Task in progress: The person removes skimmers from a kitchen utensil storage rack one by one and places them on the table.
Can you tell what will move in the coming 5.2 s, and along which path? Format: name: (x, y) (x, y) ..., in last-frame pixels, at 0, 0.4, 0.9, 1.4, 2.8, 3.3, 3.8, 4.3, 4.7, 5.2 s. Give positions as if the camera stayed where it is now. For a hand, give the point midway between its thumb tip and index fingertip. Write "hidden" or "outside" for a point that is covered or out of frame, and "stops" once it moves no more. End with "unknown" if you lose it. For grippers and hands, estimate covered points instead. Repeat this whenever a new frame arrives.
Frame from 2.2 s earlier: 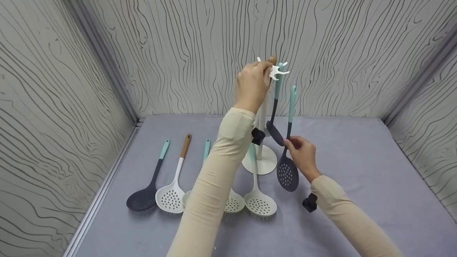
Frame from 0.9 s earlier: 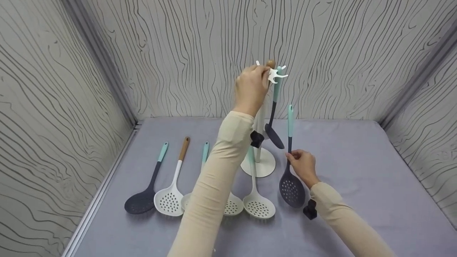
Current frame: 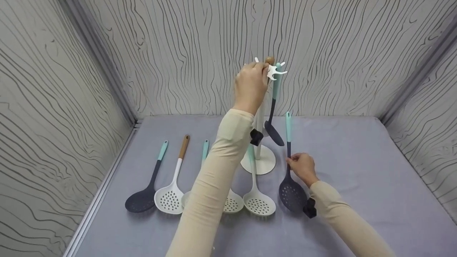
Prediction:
dark gray skimmer with teal handle: (288, 165) (288, 170) (286, 172) (285, 174) (282, 180) stops
right hand: (293, 167) (292, 172) (291, 174) (289, 177) (289, 183) (289, 183) (287, 183) (289, 182) (292, 179) (294, 179)

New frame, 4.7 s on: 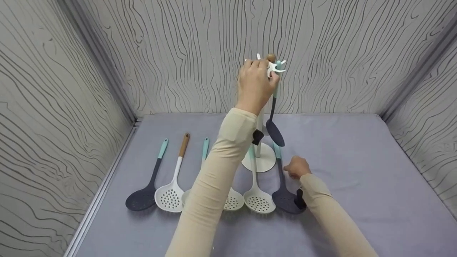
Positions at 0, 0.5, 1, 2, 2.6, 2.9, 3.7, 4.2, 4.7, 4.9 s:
dark gray skimmer with teal handle: (273, 105) (274, 107) (274, 108) (272, 112) (272, 112) (273, 112) (272, 112) (272, 113) (271, 117) (272, 117)
white skimmer with wooden handle: (271, 59) (274, 59) (274, 60) (267, 102) stops
right hand: (292, 177) (294, 176) (295, 173) (292, 157) (285, 145) (280, 140) (276, 134) stops

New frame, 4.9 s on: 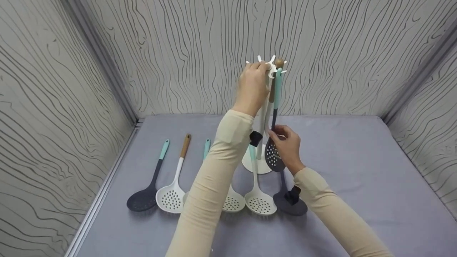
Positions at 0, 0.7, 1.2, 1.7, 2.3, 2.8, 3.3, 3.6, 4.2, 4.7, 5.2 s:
dark gray skimmer with teal handle: (274, 119) (275, 119) (278, 118) (279, 118) (281, 119) (281, 122) (280, 129) (282, 132) (287, 137) (290, 139) (299, 139)
right hand: (276, 136) (276, 136) (278, 135) (278, 135) (281, 135) (281, 137) (281, 144) (283, 146) (288, 150) (292, 152) (300, 152)

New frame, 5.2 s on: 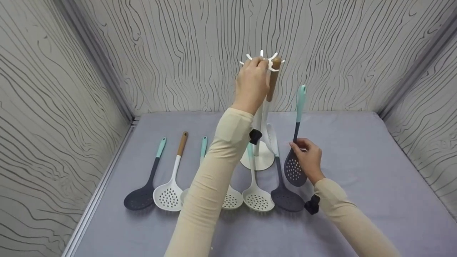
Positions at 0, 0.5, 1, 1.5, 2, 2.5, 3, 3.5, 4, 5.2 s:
dark gray skimmer with teal handle: (296, 135) (301, 141) (305, 148) (304, 152) (306, 155) (308, 159) (309, 161) (309, 164) (309, 166) (309, 171)
right hand: (297, 148) (303, 154) (307, 160) (308, 164) (310, 165) (312, 168) (313, 170) (313, 173) (313, 174) (317, 179)

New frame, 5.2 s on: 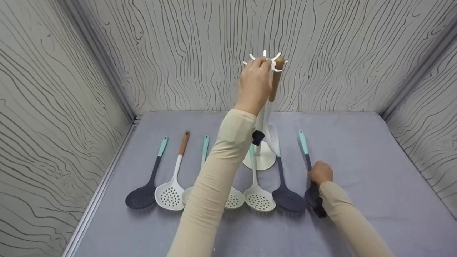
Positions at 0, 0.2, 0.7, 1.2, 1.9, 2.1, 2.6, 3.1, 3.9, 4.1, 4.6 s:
dark gray skimmer with teal handle: (311, 171) (311, 172) (314, 174) (314, 175) (313, 175) (313, 175) (304, 147) stops
right hand: (319, 180) (319, 179) (323, 180) (321, 183) (319, 183) (319, 183) (316, 179) (305, 175) (297, 162) (294, 160) (288, 147)

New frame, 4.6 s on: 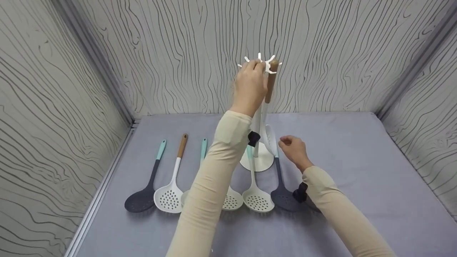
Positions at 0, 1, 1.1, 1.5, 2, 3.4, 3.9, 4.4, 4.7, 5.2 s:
white skimmer with wooden handle: (266, 106) (266, 106) (266, 106) (266, 106) (267, 106) (275, 107) (275, 108) (277, 113) (280, 119) (285, 125)
right hand: (286, 147) (273, 127) (273, 126) (271, 123) (269, 123) (275, 123) (276, 124) (279, 128) (282, 132) (289, 137)

